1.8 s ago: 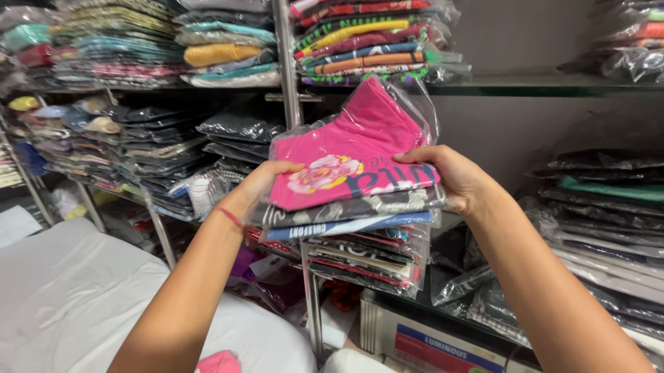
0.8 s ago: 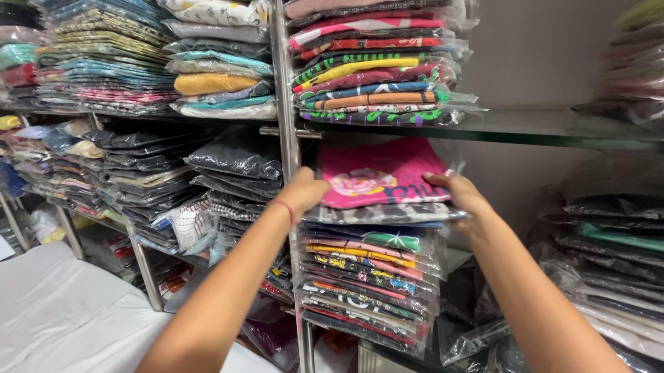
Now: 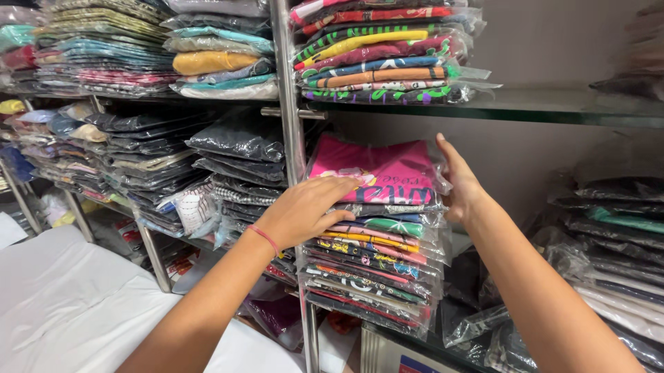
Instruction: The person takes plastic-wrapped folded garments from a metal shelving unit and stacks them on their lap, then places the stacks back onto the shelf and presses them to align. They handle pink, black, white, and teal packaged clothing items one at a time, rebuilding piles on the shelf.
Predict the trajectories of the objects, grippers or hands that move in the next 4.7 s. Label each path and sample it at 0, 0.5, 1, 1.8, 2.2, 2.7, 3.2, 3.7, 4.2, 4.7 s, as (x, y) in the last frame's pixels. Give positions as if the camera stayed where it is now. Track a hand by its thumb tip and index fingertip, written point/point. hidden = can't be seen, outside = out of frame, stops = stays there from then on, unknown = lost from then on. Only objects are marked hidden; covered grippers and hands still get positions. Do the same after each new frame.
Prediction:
bundle of packaged shirts with pink floral top: (376, 181) (377, 179) (370, 182) (372, 181) (373, 180) (372, 183) (372, 183) (362, 192) stops
left hand: (351, 214)/(357, 180) (334, 198)/(347, 175) (311, 203)/(324, 177) (307, 206)/(307, 202) (304, 201)/(307, 196) (309, 209)/(310, 191) (297, 207)/(307, 195) (288, 217)/(292, 201) outside outside
right hand: (439, 134)/(414, 170) (464, 141)/(426, 174) (397, 215)/(402, 165) (405, 228)/(393, 203) (404, 222)/(398, 207) (393, 214)/(390, 188) (418, 212)/(412, 199) (391, 237)/(386, 207) outside outside

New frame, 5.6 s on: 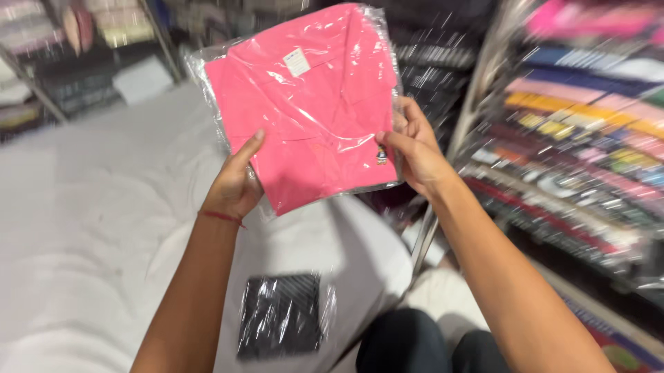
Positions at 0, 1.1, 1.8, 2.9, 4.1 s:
packaged pink polo and gray shirt bundle: (306, 109) (650, 10) outside outside outside
left hand: (259, 134)/(274, 128) outside/(496, 4) outside (535, 30)/outside (525, 35)/outside
right hand: (380, 137)/(385, 104) outside outside outside outside

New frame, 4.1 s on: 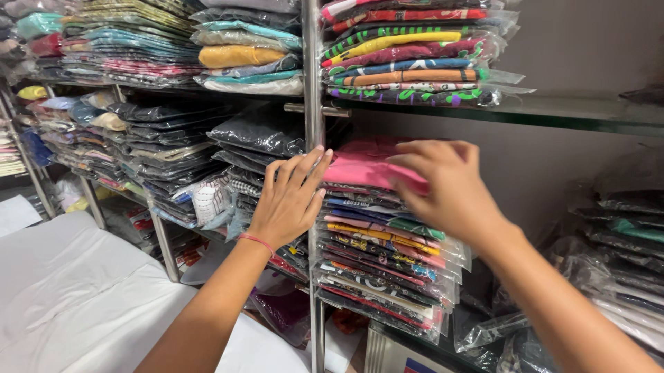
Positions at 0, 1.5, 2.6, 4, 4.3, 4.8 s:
packaged pink polo and gray shirt bundle: (376, 169) hidden (385, 189) stops
packaged black-and-white striped garment: hidden outside (400, 150) (366, 158) stops
stack of dark and teal packaged garments: (625, 236) (625, 236) (625, 236) (625, 236) (625, 236) outside
left hand: (319, 191)/(328, 154) outside (335, 149)/(337, 133) outside/(657, 208) outside/(604, 155) (656, 183)/(604, 176)
right hand: (398, 184)/(394, 162) outside (476, 135)/(475, 134) outside outside outside

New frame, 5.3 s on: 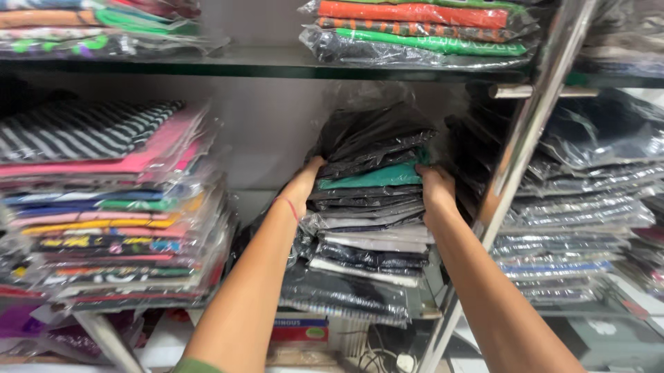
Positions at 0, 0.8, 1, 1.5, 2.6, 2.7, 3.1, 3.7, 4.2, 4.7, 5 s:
stack of dark and teal packaged garments: (371, 166) (297, 301) outside (302, 363) stops
stack of packaged garments with white top: (368, 254) (368, 254) (368, 254) (368, 254) (380, 226) (380, 225) (372, 233) (378, 248) (378, 248) (375, 228) (377, 224)
black garment in loose plastic: (244, 249) (244, 249) (244, 249) (244, 249) (244, 249) (244, 249) (276, 233) (199, 336) outside stops
packaged black garment with red-green trim: hidden hidden hidden (294, 320) (294, 320) (294, 320) (294, 320) (283, 338) hidden hidden hidden
left hand: (329, 150)/(332, 160) (209, 299)/(227, 293) (182, 359)/(167, 315) (285, 254)/(284, 249) (350, 196)/(341, 195) (350, 200)/(342, 199) (291, 192)/(296, 151) (197, 293)/(207, 269) (186, 273)/(173, 274) (343, 180)/(316, 188) (346, 199)/(334, 198)
right hand: (420, 165)/(416, 168) (355, 339)/(368, 316) outside (344, 255)/(341, 255) (399, 199)/(415, 201) (404, 203)/(418, 204) (360, 207)/(373, 188) (290, 283)/(300, 273) outside (412, 186)/(426, 188) (404, 202)/(412, 199)

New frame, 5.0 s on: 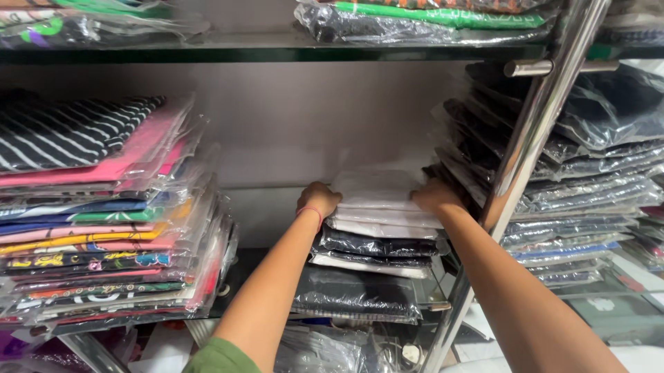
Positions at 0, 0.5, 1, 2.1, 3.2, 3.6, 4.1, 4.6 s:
stack of packaged garments with white top: (378, 218) (379, 222) (377, 225) (380, 235) (354, 267) (350, 280) (360, 276) (406, 264)
left hand: (345, 194)/(332, 193) (347, 200)/(339, 201) (362, 209)/(345, 207) (341, 216)/(323, 217) (308, 218)/(293, 226) (307, 238)/(292, 243) (309, 237)/(302, 236) (349, 229)/(330, 237)
right hand: (404, 193)/(412, 190) (406, 208)/(426, 210) (405, 215)/(427, 213) (405, 200)/(422, 214) (402, 219)/(395, 232) (394, 232)/(389, 243) (440, 272)/(424, 290) (464, 282)/(456, 282)

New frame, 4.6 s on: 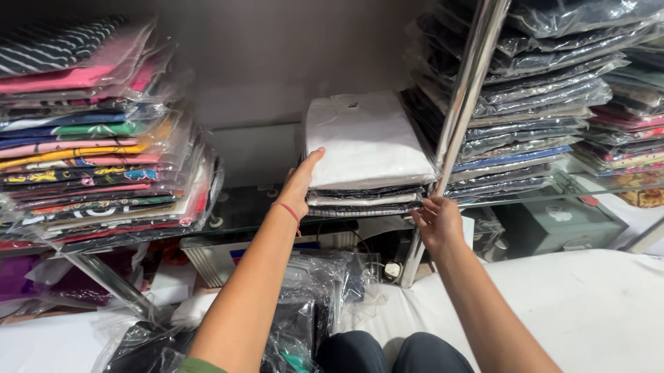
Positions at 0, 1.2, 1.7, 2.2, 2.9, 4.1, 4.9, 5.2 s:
stack of packaged garments with white top: (367, 153) (353, 170) stops
packaged plain black garment: hidden (261, 320) (268, 248) (361, 127) (366, 139) stops
packaged plain black garment: hidden hidden hidden hidden hidden (319, 271) (357, 127) (356, 126)
left hand: (325, 147)/(311, 163) (276, 316)/(284, 292) (279, 187)/(277, 173) (318, 103)/(305, 95) (279, 160)/(286, 159) (308, 232)/(308, 199) (322, 99)/(306, 90) (315, 92)/(298, 73)
right hand: (435, 196)/(428, 196) (289, 304)/(298, 305) (394, 257)/(363, 218) (412, 127)/(412, 83) (388, 197)/(384, 182) (375, 196)/(367, 188) (405, 126)/(407, 83) (403, 128)/(406, 121)

